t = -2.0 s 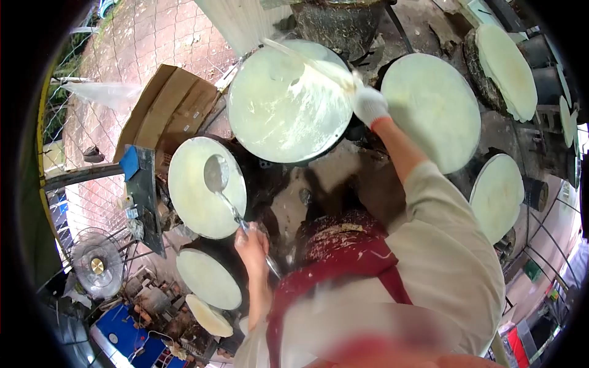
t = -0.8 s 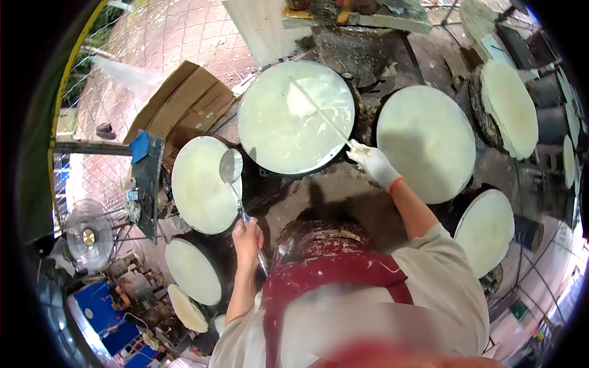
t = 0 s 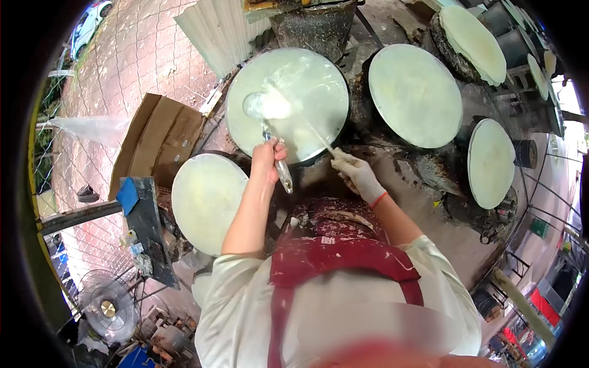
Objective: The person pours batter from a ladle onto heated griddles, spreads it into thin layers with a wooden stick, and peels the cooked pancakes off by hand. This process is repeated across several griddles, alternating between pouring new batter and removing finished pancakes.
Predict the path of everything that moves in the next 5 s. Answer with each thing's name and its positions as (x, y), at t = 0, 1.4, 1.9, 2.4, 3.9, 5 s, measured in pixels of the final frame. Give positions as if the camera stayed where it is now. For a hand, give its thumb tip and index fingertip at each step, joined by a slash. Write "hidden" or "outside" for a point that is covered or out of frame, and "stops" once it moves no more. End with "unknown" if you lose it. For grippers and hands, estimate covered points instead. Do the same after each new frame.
metal ladle: (268, 134) (449, 182) (507, 190) (504, 176) (407, 283) (358, 330)
wooden spreading stick: (315, 132) (483, 221) (523, 162) (537, 151) (456, 21) (376, 306)
thin round pancake: (491, 163) (491, 163) (486, 163) (503, 168) (484, 49) (467, 40)
left hand: (276, 137)/(277, 140) (430, 187)/(441, 199) (502, 201)/(508, 207) (498, 185)/(506, 189) (411, 301)/(420, 301) (366, 331)/(368, 330)
right hand: (337, 164)/(335, 157) (474, 232)/(475, 230) (515, 180)/(519, 175) (532, 180)/(532, 171) (473, 42)/(473, 37) (408, 302)/(400, 296)

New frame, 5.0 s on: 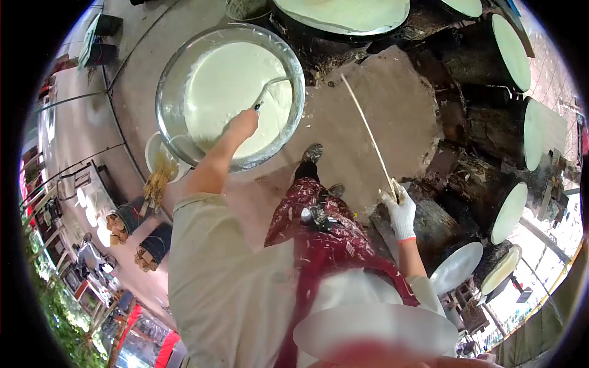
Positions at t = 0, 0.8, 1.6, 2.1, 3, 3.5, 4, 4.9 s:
metal ladle: (260, 99) (255, 224) (497, 234) (460, 323) (492, 283) (498, 278) (485, 274) (480, 263)
wooden spreading stick: (371, 136) (321, 219) (432, 271) (413, 318) (438, 308) (454, 300) stops
left hand: (255, 114)/(251, 120) (245, 223)/(259, 224) (487, 233)/(477, 247) (460, 321)/(455, 324) (487, 283)/(485, 282) (490, 281)/(488, 280) (477, 279)/(474, 279) (471, 268)/(469, 270)
right hand: (383, 195)/(393, 181) (347, 262)/(347, 247) (397, 292)/(404, 287) (391, 321)/(393, 321) (429, 309)/(425, 308) (442, 305)/(440, 301) (439, 313)/(440, 310) (441, 312)/(442, 307)

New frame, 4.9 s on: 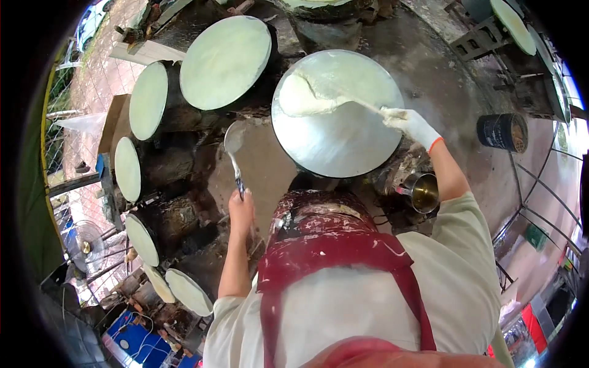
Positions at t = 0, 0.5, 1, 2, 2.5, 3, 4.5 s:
metal ladle: (237, 175) (261, 136) (278, 180) (213, 208) (250, 216) (252, 217) (317, 144)
wooden spreading stick: (359, 102) (341, 117) (339, 164) (364, 149) (383, 144) (395, 100) (346, 157)
left hand: (248, 190)/(248, 199) (260, 159)/(252, 158) (265, 200)/(265, 198) (224, 222)/(227, 225) (260, 233)/(262, 235) (263, 233)/(264, 239) (323, 152)/(325, 158)
right hand: (387, 123)/(383, 115) (378, 139)/(373, 130) (336, 198)/(332, 199) (358, 186)/(363, 190) (385, 178)/(385, 180) (401, 123)/(411, 111) (341, 203)/(343, 192)

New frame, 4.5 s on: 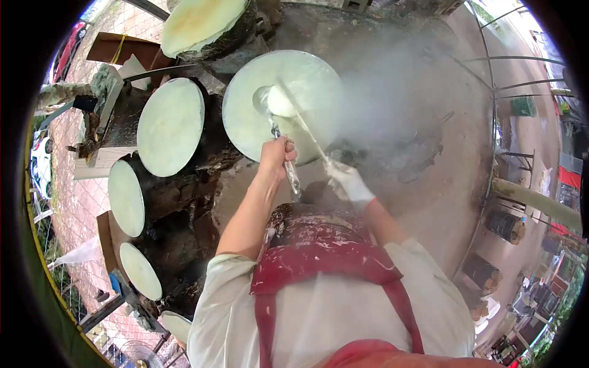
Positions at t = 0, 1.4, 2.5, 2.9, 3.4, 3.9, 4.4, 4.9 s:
metal ladle: (275, 132) (233, 364) outside outside outside outside outside outside
wooden spreading stick: (308, 132) (202, 304) (185, 365) outside (279, 360) outside outside (191, 352)
thin round pancake: (177, 325) (177, 325) (182, 355) outside (251, 358) outside hidden hidden
thin round pancake: (244, 353) (244, 353) (244, 353) (244, 353) (242, 362) outside outside (217, 358)
left hand: (284, 135)/(289, 139) (240, 364)/(240, 362) outside outside outside outside outside outside
right hand: (330, 171)/(327, 164) (219, 297)/(211, 289) (173, 360)/(176, 362) outside (268, 356)/(266, 362) outside outside (196, 354)/(194, 349)

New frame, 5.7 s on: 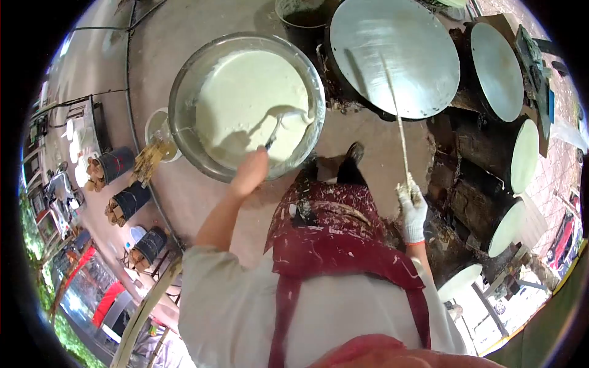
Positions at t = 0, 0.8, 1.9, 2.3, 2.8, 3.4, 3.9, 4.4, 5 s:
metal ladle: (271, 140) (302, 188) (291, 31) (449, 45) (380, 11) (318, 104) (351, 126) (361, 149) (344, 143)
wooden spreading stick: (399, 129) (329, 207) (427, 147) (468, 68) (452, 55) (430, 52) (420, 44) (428, 44) (422, 44)
left hand: (264, 155)/(261, 156) (296, 191)/(301, 200) (274, 39)/(301, 58) (452, 50)/(453, 59) (406, 42)/(404, 46) (335, 119)/(339, 128) (370, 138)/(375, 145) (380, 157)/(384, 163) (362, 150)/(364, 159)
right hand: (400, 191)/(407, 179) (348, 245)/(346, 240) (422, 200)/(429, 184) (472, 117)/(477, 105) (467, 98)/(465, 101) (449, 87)/(443, 86) (456, 73)/(448, 72) (466, 64)/(454, 57) (462, 59)/(451, 57)

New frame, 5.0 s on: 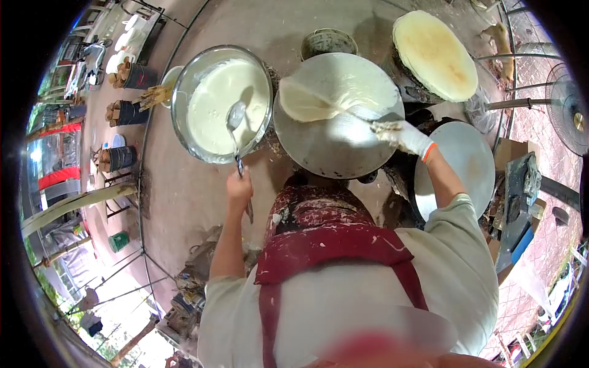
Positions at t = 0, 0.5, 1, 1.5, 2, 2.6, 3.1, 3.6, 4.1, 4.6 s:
metal ladle: (237, 156) (261, 152) (242, 172) (183, 183) (216, 199) (238, 202) (249, 199) (331, 114) (310, 140) (320, 119)
wooden spreading stick: (345, 110) (344, 127) (319, 158) (323, 160) (344, 169) (371, 170) (364, 145) (385, 166) (353, 168) (335, 175)
left hand: (247, 168)/(247, 176) (259, 168)/(254, 165) (244, 180)/(245, 182) (191, 194)/(192, 197) (225, 210)/(226, 213) (248, 215)/(250, 219) (256, 213)/(257, 217) (334, 126)/(327, 132) (314, 148)/(309, 152) (303, 123)/(306, 137)
right hand: (380, 137)/(377, 134) (382, 150)/(375, 144) (312, 188)/(308, 183) (311, 177)/(312, 183) (344, 189)/(347, 191) (379, 196)/(391, 183) (372, 182)/(385, 166) (387, 195)/(383, 190) (346, 206)/(347, 198) (334, 195)/(334, 188)

